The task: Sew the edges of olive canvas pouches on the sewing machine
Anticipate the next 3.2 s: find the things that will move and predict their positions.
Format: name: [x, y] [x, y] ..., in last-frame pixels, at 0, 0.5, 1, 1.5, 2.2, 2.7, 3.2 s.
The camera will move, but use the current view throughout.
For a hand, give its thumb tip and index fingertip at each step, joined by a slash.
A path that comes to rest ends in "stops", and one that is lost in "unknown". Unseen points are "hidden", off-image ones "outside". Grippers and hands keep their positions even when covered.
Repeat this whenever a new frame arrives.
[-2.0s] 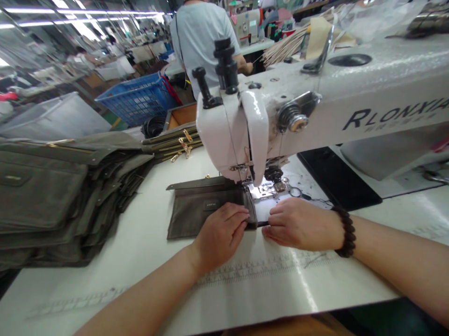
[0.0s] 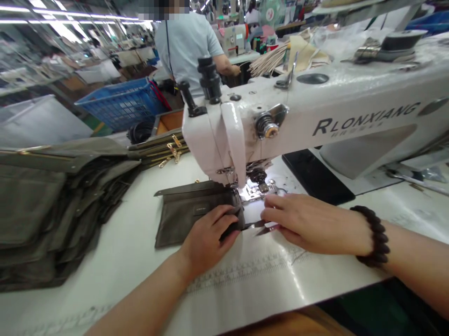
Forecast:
pink-handled thread snips: [274, 226] [262, 220] [262, 221] [262, 221] [267, 223] [264, 218] [260, 219]
right hand: [280, 225]/[270, 227] [275, 218]/[267, 222] [275, 221]/[263, 223] [274, 221]/[261, 222] [276, 220]/[263, 227] [270, 216]/[259, 217] [268, 219]/[254, 217]

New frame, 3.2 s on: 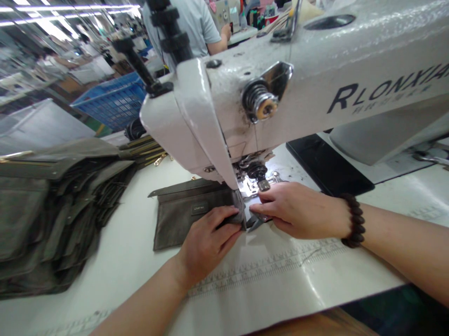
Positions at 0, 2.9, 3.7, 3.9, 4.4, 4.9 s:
left hand: [239, 231]/[241, 228] [223, 218]/[232, 210] [239, 226]/[247, 215] [239, 228]/[248, 216] [236, 225]/[244, 215] [237, 228]/[246, 222]
right hand: [272, 217]/[256, 215] [281, 275]/[278, 256] [253, 240]/[260, 235] [254, 239]/[261, 238] [254, 238]/[257, 230] [256, 241]/[255, 229]

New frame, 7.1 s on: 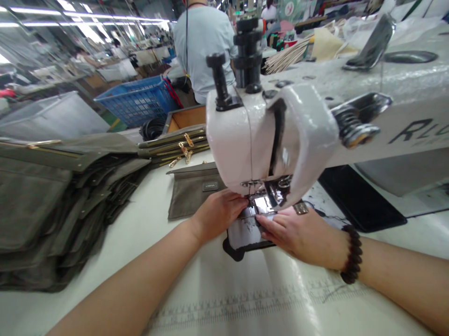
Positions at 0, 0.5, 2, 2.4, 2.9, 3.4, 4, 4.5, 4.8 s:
olive canvas zipper pouch: [209, 189] [210, 190] [241, 286] [251, 289] [249, 283] [246, 285] [242, 280] [240, 284] [242, 287]
left hand: [248, 204]/[248, 207] [248, 203]/[248, 205] [245, 238]/[248, 209] [249, 242]/[255, 216] [256, 254]/[256, 224] [262, 277]/[261, 232] outside/[281, 323] outside outside
right hand: [264, 232]/[259, 220] [265, 232]/[260, 221] [264, 262]/[245, 238] [268, 260]/[250, 245] [271, 267]/[255, 254] [275, 278]/[268, 272] outside outside outside

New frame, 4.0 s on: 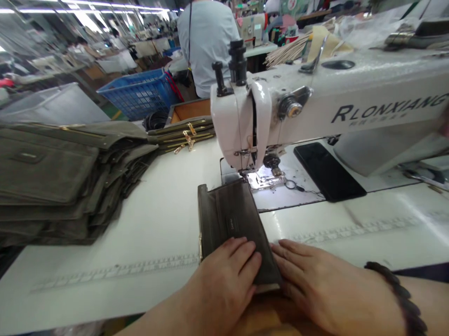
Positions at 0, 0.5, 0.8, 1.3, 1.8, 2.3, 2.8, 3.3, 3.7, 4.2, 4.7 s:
olive canvas zipper pouch: [234, 233] [231, 233] [233, 235] [232, 233] [232, 232] [232, 233] [232, 233] [231, 231] [227, 213] [223, 190] [221, 177]
left hand: [256, 285]/[260, 256] [245, 293]/[261, 276] [255, 299]/[265, 277] [256, 295]/[266, 276] [259, 297]/[264, 278] [260, 298]/[259, 293] [260, 297]/[263, 288] [251, 296]/[263, 275] [250, 264]/[259, 248] [240, 229]/[250, 220] [237, 208]/[244, 202]
right hand: [285, 292]/[275, 278] [290, 299]/[274, 286] [293, 304]/[275, 291] [294, 304]/[279, 294] [294, 305]/[281, 297] [292, 303]/[290, 306] [290, 301]/[275, 286] [294, 298]/[282, 296] [269, 272]/[278, 276] [259, 231]/[267, 239] [251, 200]/[257, 209]

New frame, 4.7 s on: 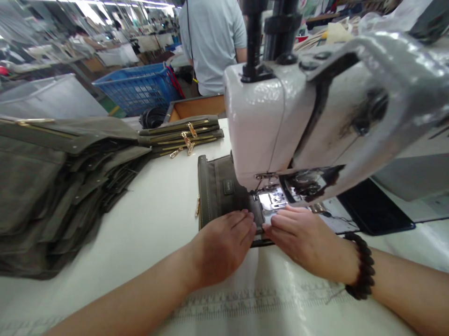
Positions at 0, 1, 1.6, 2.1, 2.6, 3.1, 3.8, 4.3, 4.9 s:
olive canvas zipper pouch: [227, 193] [220, 173] [214, 180] [223, 246] [224, 246] [224, 243] [222, 237] [221, 225] [217, 220]
left hand: [248, 239]/[256, 228] [242, 203]/[249, 196] [247, 211]/[246, 208] [255, 237]/[261, 224] [255, 237]/[263, 223] [262, 240]/[266, 228] [258, 233]/[267, 222] [260, 229]/[266, 225] [259, 238]/[265, 224]
right hand: [268, 231]/[273, 240] [276, 221]/[264, 225] [272, 224]/[263, 222] [276, 234]/[271, 232] [279, 244]/[273, 244] [280, 252]/[270, 248] [285, 239]/[272, 239] [290, 242]/[276, 235] [285, 232]/[274, 229]

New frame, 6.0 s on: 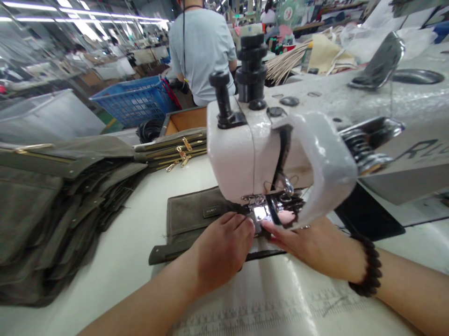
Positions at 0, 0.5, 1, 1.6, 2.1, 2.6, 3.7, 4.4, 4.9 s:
olive canvas zipper pouch: [210, 223] [210, 220] [210, 216] [209, 213] [210, 208] [210, 208] [210, 208] [167, 194] [161, 129]
left hand: [249, 242]/[254, 231] [245, 246]/[254, 231] [242, 237]/[252, 226] [245, 238]/[252, 226] [241, 226]/[249, 220] [243, 225]/[249, 216] [243, 229]/[250, 223] [171, 196]/[181, 199] [185, 126]/[185, 125]
right hand: [275, 231]/[269, 226] [282, 233]/[267, 227] [271, 225]/[264, 219] [279, 225]/[265, 220] [276, 220]/[262, 216] [279, 217]/[261, 212] [281, 222]/[259, 213] [275, 228]/[275, 233] unknown

